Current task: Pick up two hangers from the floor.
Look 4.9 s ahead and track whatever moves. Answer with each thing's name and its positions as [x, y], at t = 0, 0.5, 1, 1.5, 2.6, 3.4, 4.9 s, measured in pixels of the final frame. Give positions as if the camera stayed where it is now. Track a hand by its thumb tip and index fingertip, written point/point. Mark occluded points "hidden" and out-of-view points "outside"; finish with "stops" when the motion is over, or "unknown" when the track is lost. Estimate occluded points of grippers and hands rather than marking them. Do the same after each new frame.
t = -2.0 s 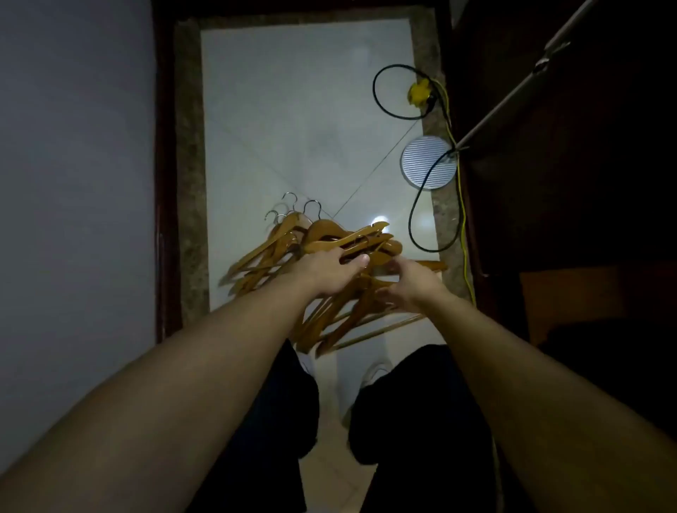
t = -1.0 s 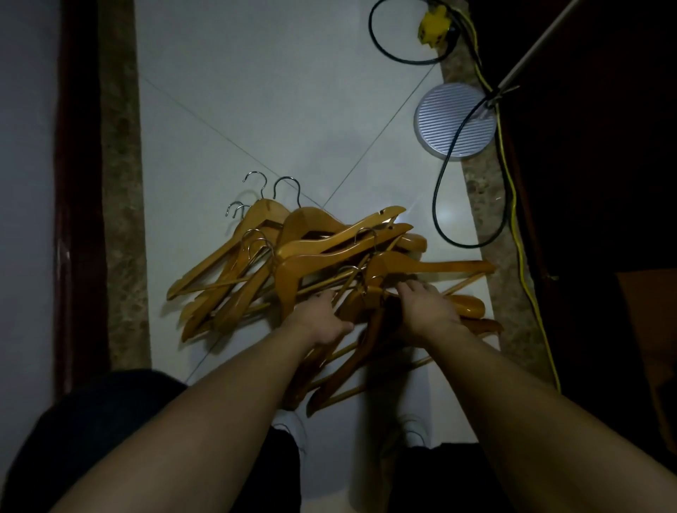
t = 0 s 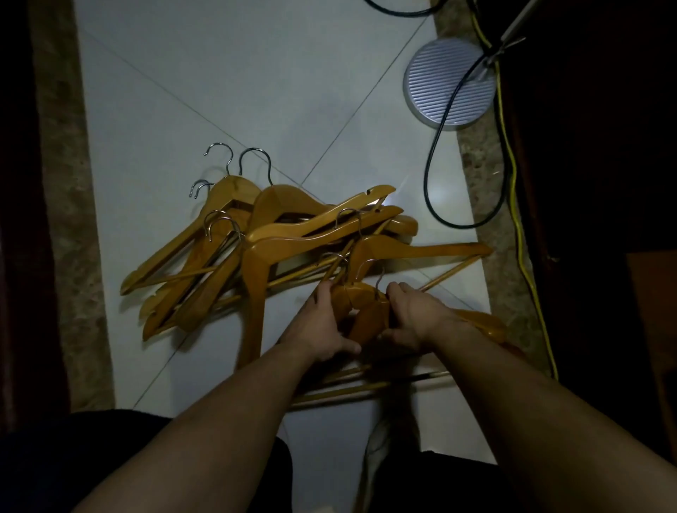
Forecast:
wide-shouldered wooden hanger: [354, 311] [379, 257] [437, 22] hidden hidden hidden hidden
darker wooden hanger: [381, 332] [414, 288] [520, 106] hidden hidden hidden hidden
left hand: [363, 349]/[333, 276] [398, 307]/[373, 212] outside unknown
right hand: [380, 333]/[385, 300] [419, 290]/[431, 245] [548, 83]/outside unknown

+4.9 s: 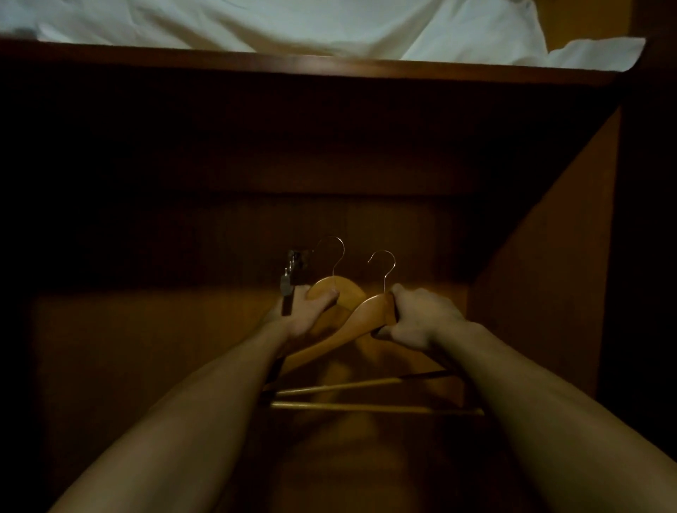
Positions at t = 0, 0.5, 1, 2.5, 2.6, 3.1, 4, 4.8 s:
wide-shouldered wooden hanger: [336, 307] [321, 309] [309, 311] [285, 324] stops
darker wooden hanger: [376, 332] [358, 325] [349, 333] [304, 314] [305, 316] [298, 323] stops
right hand: [371, 330]/[387, 299] [357, 325]/[365, 297] [348, 332]/[358, 305] [300, 305]/[313, 283] [300, 304]/[311, 282] [301, 312]/[306, 290] [315, 356]/[326, 329] outside/[286, 422]

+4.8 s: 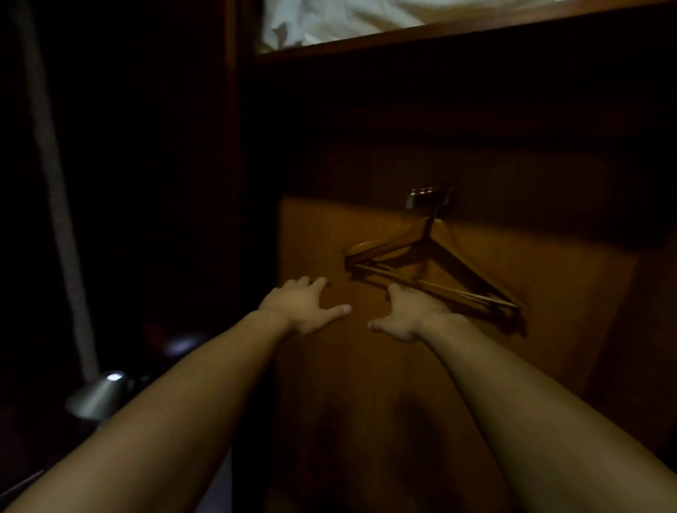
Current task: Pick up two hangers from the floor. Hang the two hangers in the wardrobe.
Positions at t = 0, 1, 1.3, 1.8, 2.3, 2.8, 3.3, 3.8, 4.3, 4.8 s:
left hand: [351, 304]/[326, 276] outside outside outside outside outside outside outside outside outside
right hand: [366, 320]/[388, 289] outside outside outside outside outside outside outside outside outside

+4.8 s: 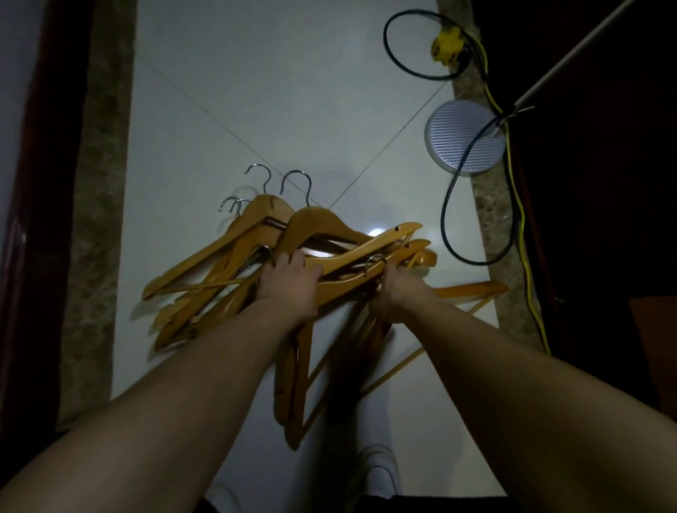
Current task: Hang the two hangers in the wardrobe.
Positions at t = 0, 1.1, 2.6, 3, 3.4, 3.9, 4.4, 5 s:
light wooden notched hanger: [319, 307] [321, 298] [401, 160] hidden hidden hidden hidden hidden
orange-brown wooden notched hanger: [400, 307] [376, 307] [439, 244] hidden hidden hidden hidden hidden
left hand: [316, 307]/[320, 271] [338, 280]/[341, 262] [370, 111]/[367, 96] unknown
right hand: [374, 302]/[381, 270] [343, 286]/[342, 268] [458, 230]/[448, 136] unknown

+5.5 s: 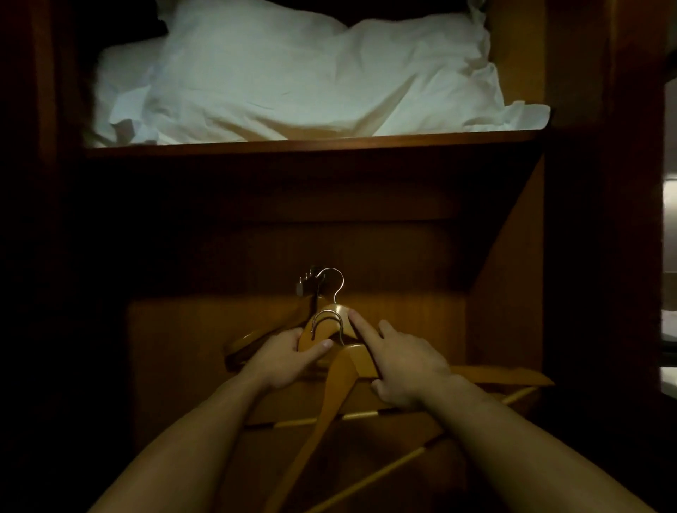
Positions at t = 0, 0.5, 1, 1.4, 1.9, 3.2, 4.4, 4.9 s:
light wooden notched hanger: [334, 336] [337, 316] [319, 311] [318, 318] [318, 316] [314, 325] stops
orange-brown wooden notched hanger: [360, 381] [360, 340] [342, 334] [337, 344] [345, 327] [318, 332] [319, 329] [321, 327]
left hand: [331, 340]/[325, 347] [333, 311]/[326, 314] [321, 305]/[317, 313] [314, 313]/[308, 326] [315, 319]/[302, 308] [291, 324]/[285, 319] [294, 323]/[284, 314] [284, 329]/[273, 314]
right hand: [366, 373]/[349, 301] [367, 326]/[349, 281] [350, 319]/[334, 283] [346, 329]/[331, 292] [347, 315]/[345, 290] [328, 298]/[324, 300] [329, 311]/[335, 305] [320, 329]/[333, 331]

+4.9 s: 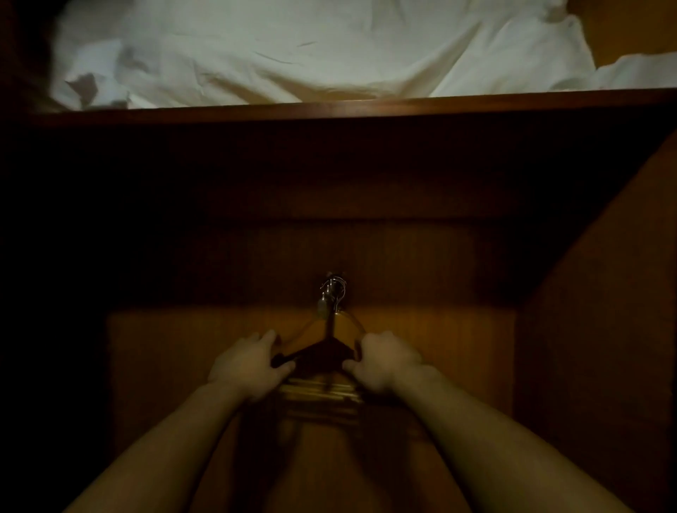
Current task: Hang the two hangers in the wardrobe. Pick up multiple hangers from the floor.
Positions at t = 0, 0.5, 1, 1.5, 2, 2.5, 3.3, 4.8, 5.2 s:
left hand: [297, 358]/[281, 336] [284, 404]/[260, 368] outside unknown
right hand: [344, 359]/[360, 360] [320, 394]/[346, 371] outside unknown

